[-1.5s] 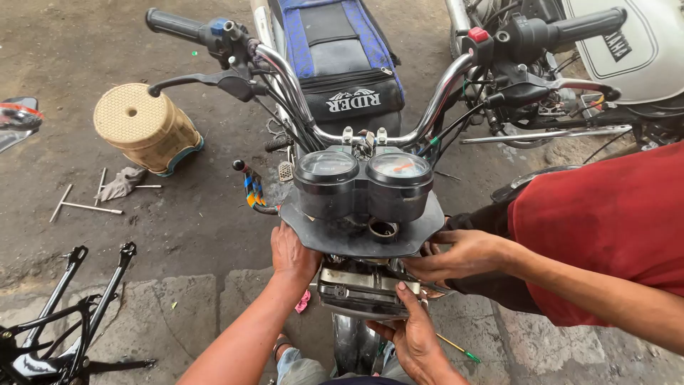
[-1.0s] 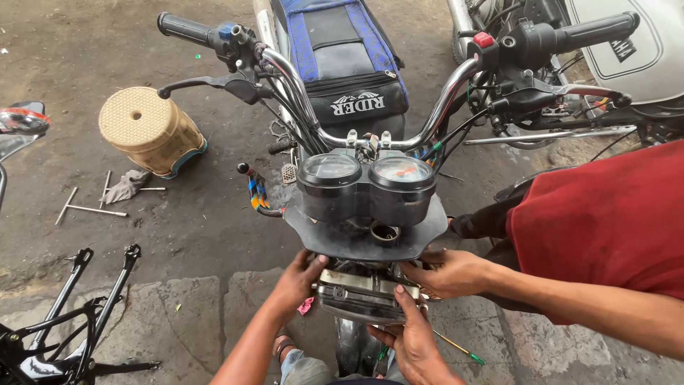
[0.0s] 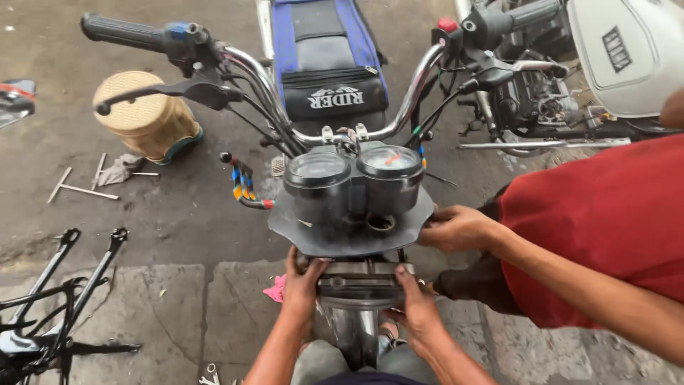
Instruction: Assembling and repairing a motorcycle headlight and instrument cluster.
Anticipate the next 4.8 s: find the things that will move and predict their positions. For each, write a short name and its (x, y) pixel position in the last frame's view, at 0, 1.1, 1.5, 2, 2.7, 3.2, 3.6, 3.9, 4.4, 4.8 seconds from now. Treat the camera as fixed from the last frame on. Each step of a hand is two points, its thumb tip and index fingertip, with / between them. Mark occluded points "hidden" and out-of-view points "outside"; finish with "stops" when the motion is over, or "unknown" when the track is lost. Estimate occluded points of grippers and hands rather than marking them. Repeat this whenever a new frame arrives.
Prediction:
rectangular motorcycle headlight: (360, 287) (354, 267) (349, 274) (362, 272) (343, 270) (346, 268) (340, 272) (342, 271) (347, 275) (343, 280)
left hand: (322, 259)/(297, 245) (334, 266)/(292, 246) (334, 264)/(290, 241) (317, 244)/(313, 236) (300, 226)/(314, 218) (298, 223)/(323, 225) (290, 225)/(311, 222) (304, 230)/(299, 210) (317, 233)/(292, 212) (330, 277)/(298, 251)
right hand: (401, 269)/(389, 272) (398, 254)/(392, 258) (400, 257)/(395, 260) (427, 245)/(416, 254) (422, 247)/(405, 255) (419, 246)/(408, 257) (416, 253)/(408, 248) (425, 250)/(411, 249) (426, 252)/(414, 246) (416, 262)/(396, 254)

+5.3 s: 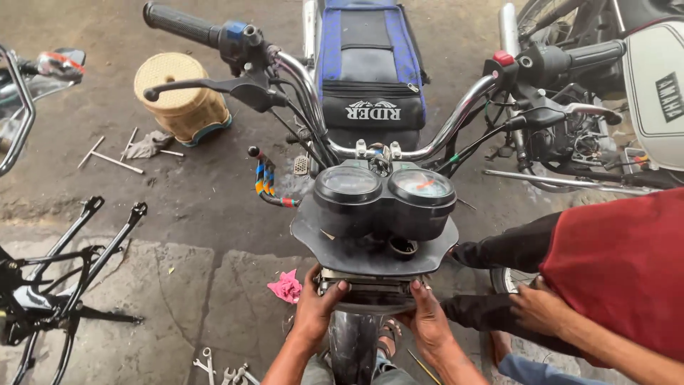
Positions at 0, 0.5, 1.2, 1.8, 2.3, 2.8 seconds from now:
rectangular motorcycle headlight: (369, 294) (390, 286) (423, 289) (390, 288) (390, 298) (390, 298)
left hand: (345, 284)/(323, 264) (326, 270)/(326, 260) (321, 274)/(333, 269) (306, 260)/(319, 250) outside/(247, 377) outside
right hand: (418, 282)/(402, 274) (410, 283)/(400, 270) (419, 291)/(415, 274) (419, 285)/(400, 279) outside outside

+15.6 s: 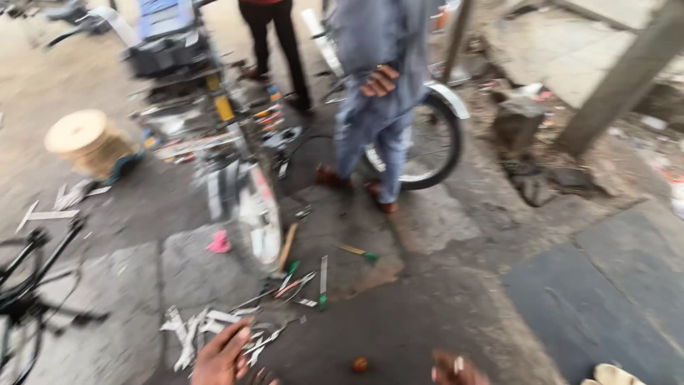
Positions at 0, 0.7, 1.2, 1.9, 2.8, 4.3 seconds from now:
rectangular motorcycle headlight: (192, 115) (192, 115) (192, 115) (192, 115) (195, 122) (200, 128)
short silver bolt: hidden (231, 252) (238, 115) (212, 90) (235, 115) hidden
left hand: (245, 332)/(250, 321) (213, 257)/(218, 212) (230, 112)/(228, 104) (144, 123)/(135, 128) (160, 117)/(180, 134) (162, 126)/(183, 139)

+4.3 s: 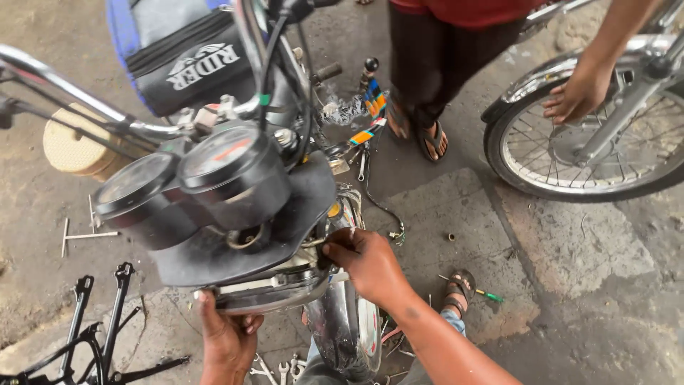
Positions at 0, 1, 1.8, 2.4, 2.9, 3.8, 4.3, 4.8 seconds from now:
rectangular motorcycle headlight: (267, 289) (257, 299) (258, 300) (260, 305) (259, 306) (265, 307) (267, 305) (255, 325)
motorcycle handlebar assembly with twin gauges: (192, 187) (187, 197) (186, 192) (194, 196) (194, 200) (202, 209) (203, 215) (203, 215)
left hand: (198, 296)/(236, 286) (198, 295)/(231, 293) (199, 293)/(231, 291) (208, 292)/(241, 293) (207, 293)/(236, 296) (210, 295)/(237, 291) (214, 295)/(240, 294) (180, 331)/(228, 307)
right hand: (328, 248)/(328, 249) (326, 242)/(333, 261) (324, 246)/(322, 256) (328, 245)/(327, 253) (331, 246)/(326, 252) (335, 253)/(327, 246) (336, 251)/(330, 249) (355, 248)/(359, 237)

